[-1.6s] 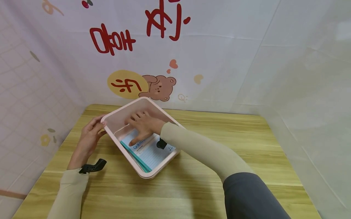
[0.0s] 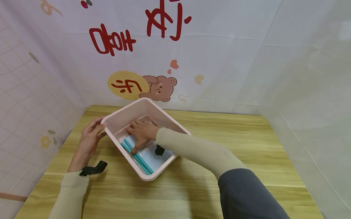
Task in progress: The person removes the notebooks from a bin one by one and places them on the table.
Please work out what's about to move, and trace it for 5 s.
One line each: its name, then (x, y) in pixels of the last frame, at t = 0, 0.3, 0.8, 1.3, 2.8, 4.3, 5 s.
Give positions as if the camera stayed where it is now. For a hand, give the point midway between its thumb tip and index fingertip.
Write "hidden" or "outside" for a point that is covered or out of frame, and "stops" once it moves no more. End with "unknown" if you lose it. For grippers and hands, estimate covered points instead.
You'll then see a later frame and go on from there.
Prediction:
light blue Gambit notebook with teal spine: (150, 147) (150, 146) (150, 144) (149, 141) (144, 120) (202, 101) (213, 116)
right hand: (128, 144) (128, 142) (125, 141) (124, 136) (118, 104) (188, 80) (201, 98)

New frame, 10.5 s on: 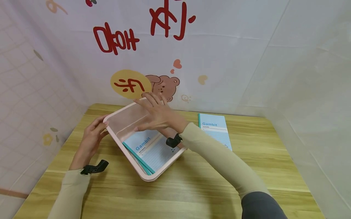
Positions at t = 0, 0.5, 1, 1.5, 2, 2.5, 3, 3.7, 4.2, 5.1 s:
light blue Gambit notebook with teal spine: (151, 147) (151, 147) (151, 147) (151, 147) (150, 148) (151, 147) (152, 145) (152, 141) (150, 137) (146, 127)
right hand: (135, 114) (130, 126) (129, 134) (129, 143) (130, 148) (131, 145) (130, 143) (128, 137) (124, 131) (120, 118)

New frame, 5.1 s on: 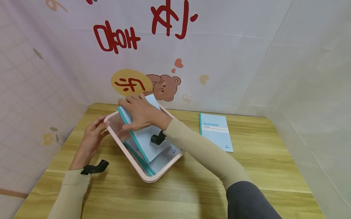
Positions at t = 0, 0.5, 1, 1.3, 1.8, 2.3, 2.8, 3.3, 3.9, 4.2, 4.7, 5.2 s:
light blue Gambit notebook with teal spine: (147, 127) (147, 117) (158, 108) (171, 103) (196, 99) (219, 102) (237, 111) (248, 123) (253, 133) (251, 135) stops
right hand: (120, 117) (121, 101) (132, 87) (145, 83) (176, 77) (204, 82) (224, 92) (234, 104) (237, 113) (235, 117) (233, 120) (235, 116)

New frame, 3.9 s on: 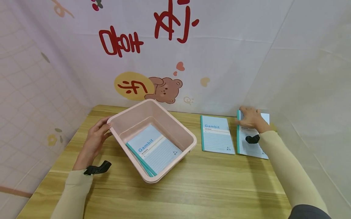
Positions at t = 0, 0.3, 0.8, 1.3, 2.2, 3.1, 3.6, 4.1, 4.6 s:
right hand: (238, 115) (236, 118) (234, 121) (236, 118) (229, 112) (212, 110) (200, 109) (188, 105) (172, 102)

